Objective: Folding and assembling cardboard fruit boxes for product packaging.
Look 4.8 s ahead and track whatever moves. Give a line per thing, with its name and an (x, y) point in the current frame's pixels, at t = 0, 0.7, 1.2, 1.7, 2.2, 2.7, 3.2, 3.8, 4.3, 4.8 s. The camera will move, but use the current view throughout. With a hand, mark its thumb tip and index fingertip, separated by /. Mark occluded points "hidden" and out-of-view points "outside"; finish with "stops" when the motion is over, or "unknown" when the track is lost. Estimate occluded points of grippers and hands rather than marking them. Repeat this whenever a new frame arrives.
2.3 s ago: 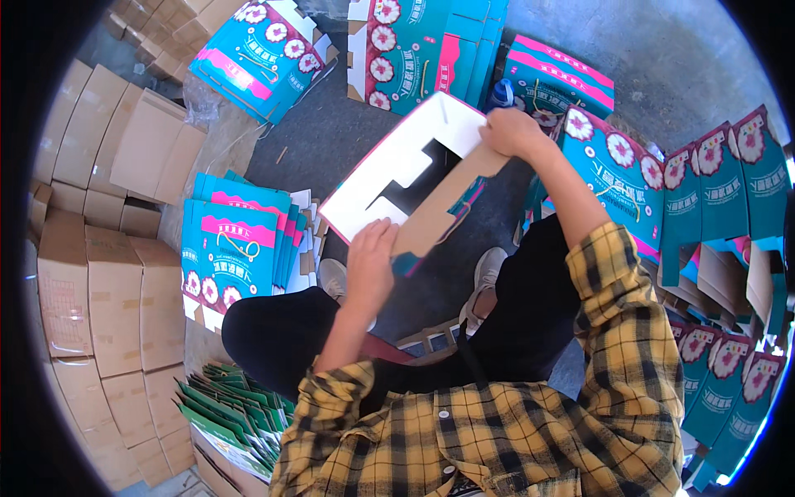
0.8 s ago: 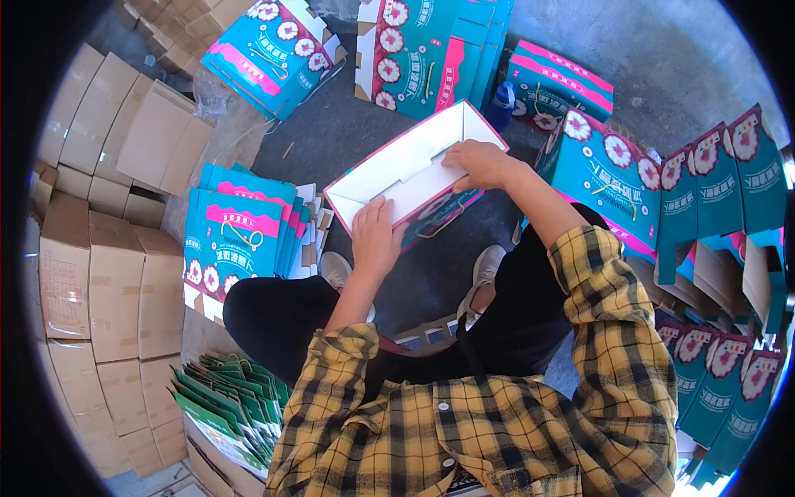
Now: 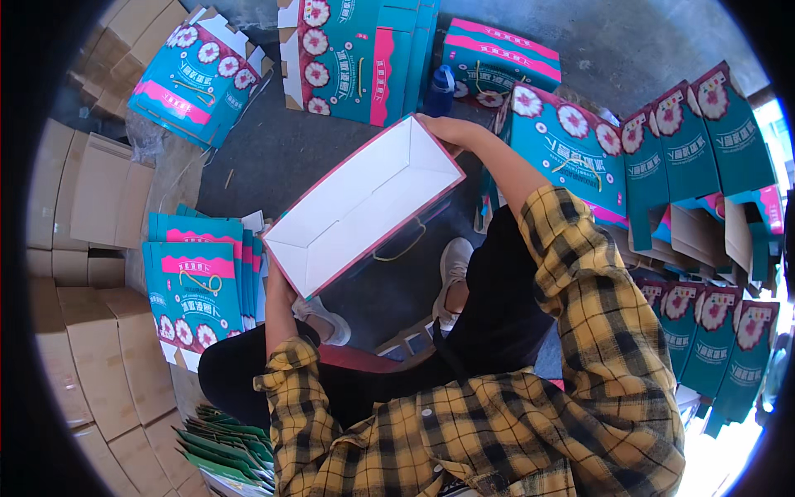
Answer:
teal and pink cardboard fruit box: (364, 206) (321, 167) (372, 201) (366, 220) (370, 213) (366, 217) (370, 219) (371, 223) (374, 222) (378, 217)
left hand: (265, 233)/(294, 226) (230, 249)/(256, 228) (287, 253)/(295, 242) (324, 243)/(317, 241) (326, 244)/(320, 240) (324, 244)/(321, 242) (320, 249)/(318, 244) (293, 248)/(302, 238) (344, 258)/(296, 236) (344, 259)/(295, 236)
right hand: (413, 107)/(417, 134) (427, 80)/(417, 98) (432, 136)/(429, 144) (417, 170)/(426, 169) (438, 164)/(436, 158) (416, 166)/(417, 164) (395, 127)/(413, 130) (425, 178)/(401, 143) (425, 178)/(398, 142) (423, 137)/(427, 121)

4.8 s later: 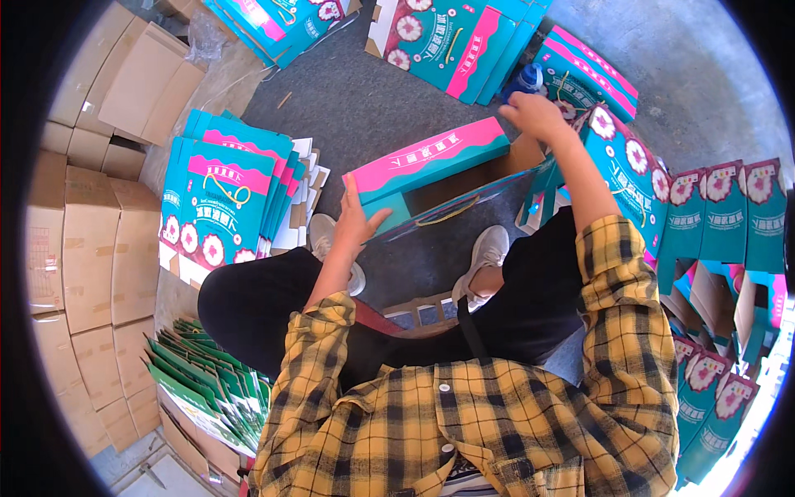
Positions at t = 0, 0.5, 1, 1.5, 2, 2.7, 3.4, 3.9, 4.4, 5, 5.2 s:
teal and pink cardboard fruit box: (437, 178) (428, 180) (489, 120) (629, 157) (639, 174) (648, 173) stops
left hand: (387, 210)/(345, 171) (379, 206)/(350, 186) (403, 142)/(379, 124) (578, 148)/(575, 111) (588, 190)/(584, 150) (443, 202)/(456, 156) (367, 242)/(369, 209) (362, 254)/(373, 208) (339, 274)/(337, 228) (309, 246)/(282, 188) (219, 237)/(226, 220)
right hand: (502, 118)/(509, 106) (493, 164)/(504, 151) (581, 103)/(598, 74) (657, 223)/(677, 224) (652, 252)/(663, 250) (597, 224)/(603, 204) (480, 168)/(479, 160) (502, 191)/(506, 180) (521, 201)/(522, 197) (446, 114)/(440, 113) (440, 133)/(432, 119)

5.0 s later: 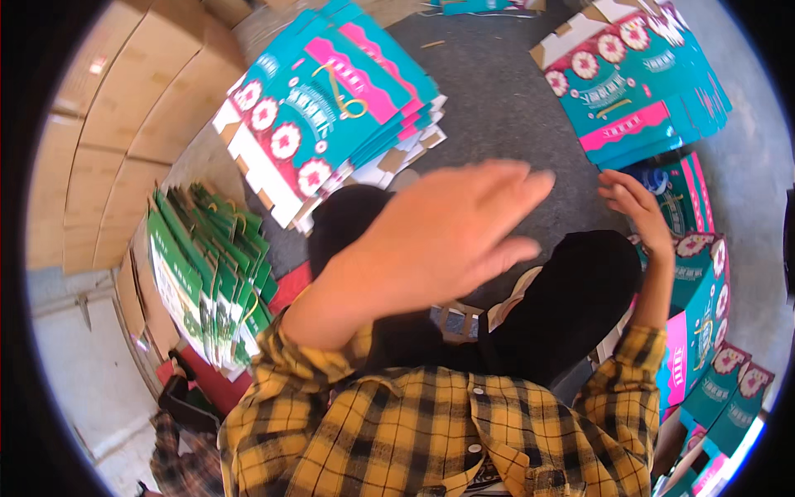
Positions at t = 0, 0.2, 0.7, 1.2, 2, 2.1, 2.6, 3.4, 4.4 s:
teal and pink cardboard fruit box: (304, 118) (304, 118) (314, 117) (289, 89) (562, 121) (561, 144) (583, 196) (593, 205) (557, 235)
left hand: (512, 248)/(531, 176) (355, 141)/(370, 128) (320, 166)/(339, 169) (272, 122)/(277, 119) (512, 185)/(518, 165) (513, 202)/(519, 180) (499, 248)/(500, 228) (532, 235)/(532, 173) (535, 243)/(546, 209)
right hand: (618, 187)/(607, 177) (624, 212)/(618, 190) (626, 250)/(629, 230) (625, 248)/(627, 230) (626, 250)/(631, 235) (627, 247)/(632, 232) (665, 173)/(639, 163) (622, 195)/(604, 204) (604, 174)/(601, 155)

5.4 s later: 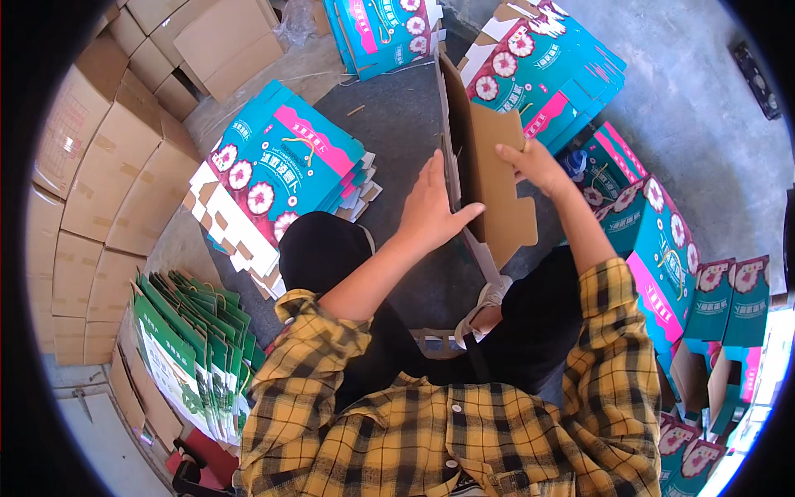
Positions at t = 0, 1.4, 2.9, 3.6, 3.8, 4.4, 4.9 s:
teal and pink cardboard fruit box: (478, 174) (490, 170) (468, 197) (462, 196) (465, 198) (460, 200) (456, 208)
left hand: (474, 205)/(435, 149) (439, 232)/(444, 209) (435, 213)/(423, 176) (449, 247)/(444, 213) (449, 244)/(444, 213) (366, 210)/(362, 209) (362, 178)/(380, 205)
right hand: (497, 144)/(495, 155) (522, 146)/(521, 151) (528, 161)/(526, 156) (515, 222)/(503, 192) (508, 214)/(503, 185) (534, 170)/(547, 151) (535, 153)/(533, 158)

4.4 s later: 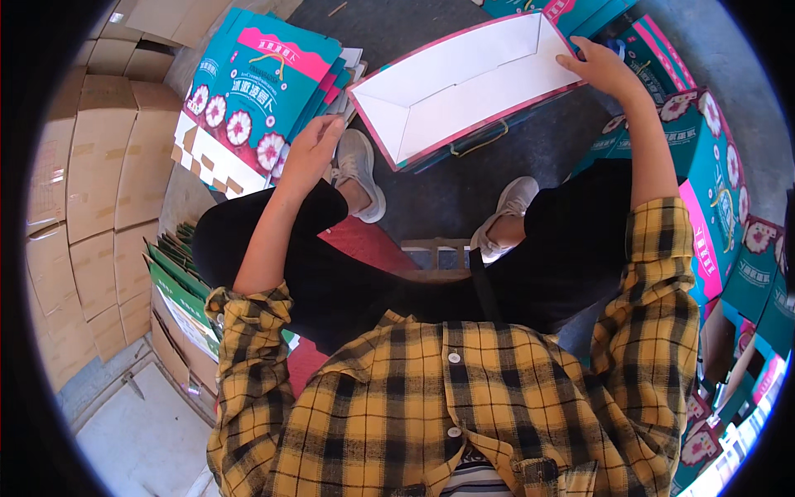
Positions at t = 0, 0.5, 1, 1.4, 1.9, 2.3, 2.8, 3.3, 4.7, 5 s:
teal and pink cardboard fruit box: (466, 89) (461, 99) (499, 112) (503, 10) (474, 80) (472, 117) (475, 121) (481, 119) (470, 120) (461, 121)
left hand: (340, 116)/(339, 115) (333, 80)/(367, 106) (380, 98)/(400, 103) (317, 55)/(353, 47) (342, 96)/(362, 97) (391, 104)/(388, 107) (410, 124)/(393, 121) (384, 131)/(364, 136) (408, 149)/(369, 103) (404, 145)/(364, 109)
right hand: (558, 53)/(574, 34) (558, 33)/(555, 41) (586, 39)/(573, 56) (630, 36)/(607, 32) (575, 41)/(558, 44) (525, 71)/(532, 71) (536, 39)/(536, 59) (539, 91)/(549, 68) (542, 98)/(558, 105) (540, 116)/(561, 103)

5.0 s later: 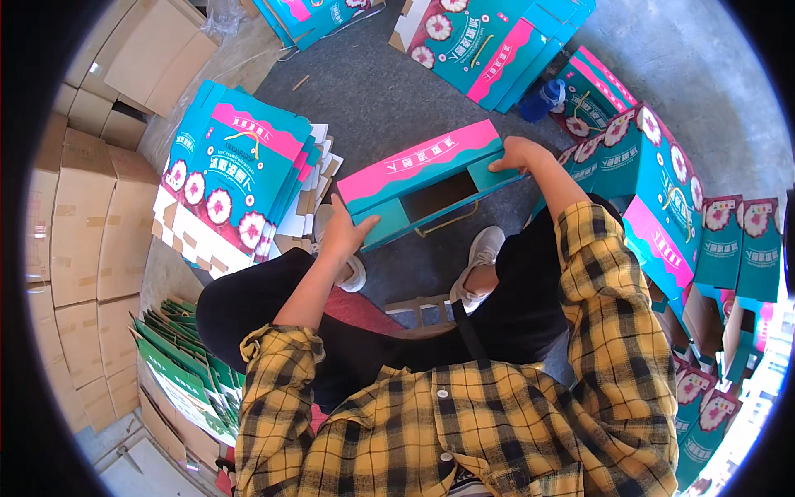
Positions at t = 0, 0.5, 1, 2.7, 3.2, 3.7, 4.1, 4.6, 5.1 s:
teal and pink cardboard fruit box: (425, 184) (436, 147) (601, 115) (678, 191) stops
teal and pink cardboard fruit box: (230, 176) (230, 176) (230, 176) (230, 176) (230, 176) (214, 180) (231, 170) (196, 170) (229, 78)
left hand: (377, 213)/(338, 182) (370, 180)/(339, 150) (503, 119)/(478, 67) (464, 273)/(473, 230) (291, 235)/(288, 230) (246, 228)/(250, 222) (248, 222)/(263, 215) (200, 207)/(205, 198) (180, 159)/(187, 146)
right hand: (495, 169)/(514, 152) (506, 129)/(528, 112) (679, 192)/(705, 198) (742, 360)/(740, 364) unknown

